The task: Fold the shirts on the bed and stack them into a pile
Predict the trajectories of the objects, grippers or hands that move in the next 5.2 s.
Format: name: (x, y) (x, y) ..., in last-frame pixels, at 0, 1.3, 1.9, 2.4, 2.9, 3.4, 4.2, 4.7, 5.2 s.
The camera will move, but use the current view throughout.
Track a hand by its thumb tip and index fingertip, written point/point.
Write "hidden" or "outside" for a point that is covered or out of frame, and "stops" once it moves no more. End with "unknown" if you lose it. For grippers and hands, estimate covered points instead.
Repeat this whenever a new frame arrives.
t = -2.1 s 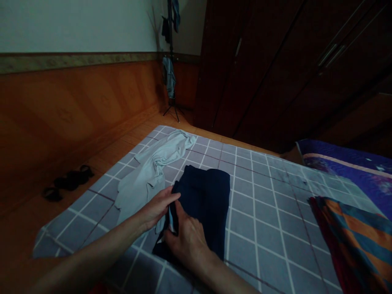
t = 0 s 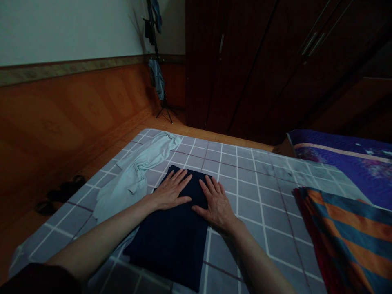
navy blue shirt: (178, 224) (178, 224) (178, 221) (208, 240) (210, 243) (209, 245) (321, 279) outside outside
left hand: (191, 199)/(193, 176) (141, 237)/(147, 223) (141, 246)/(143, 225) (164, 280)/(171, 265) (201, 192)/(196, 183) (202, 195)/(198, 187) (293, 209)/(280, 195) outside (356, 209)/(346, 195)
right hand: (194, 207)/(200, 181) (203, 281)/(197, 284) (203, 271)/(205, 270) (257, 257)/(265, 268) (254, 268)/(252, 265) (248, 269)/(247, 263) outside outside outside

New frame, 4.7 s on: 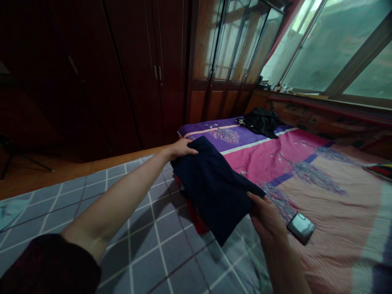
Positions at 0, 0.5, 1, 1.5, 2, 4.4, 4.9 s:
navy blue shirt: (214, 185) (214, 189) (210, 180) (210, 179) (211, 189) (207, 189) (207, 189)
left hand: (198, 155)/(199, 151) (193, 164)/(190, 158) (202, 188)/(204, 201) (198, 167)/(206, 169) (191, 168)/(188, 165) outside outside
right hand: (244, 193)/(245, 189) (235, 197)/(238, 196) (231, 194)/(237, 194) (231, 191)/(239, 192) (224, 208)/(229, 207) unknown

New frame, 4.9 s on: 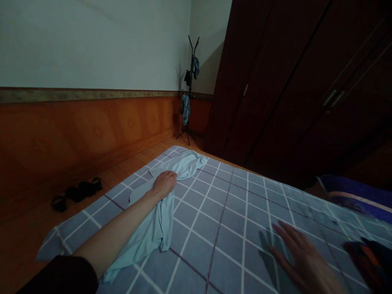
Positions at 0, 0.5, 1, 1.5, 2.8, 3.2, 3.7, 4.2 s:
light gray-green shirt: (158, 200) (178, 202) (227, 236) (221, 221) (233, 212) (227, 207) (237, 209) (253, 212)
left hand: (176, 181)/(176, 181) (178, 182)/(174, 184) (272, 196)/(264, 195) (258, 266)/(253, 255) (248, 237)/(246, 230) (244, 197)/(235, 196) (252, 220)/(248, 208) (225, 180)/(224, 176)

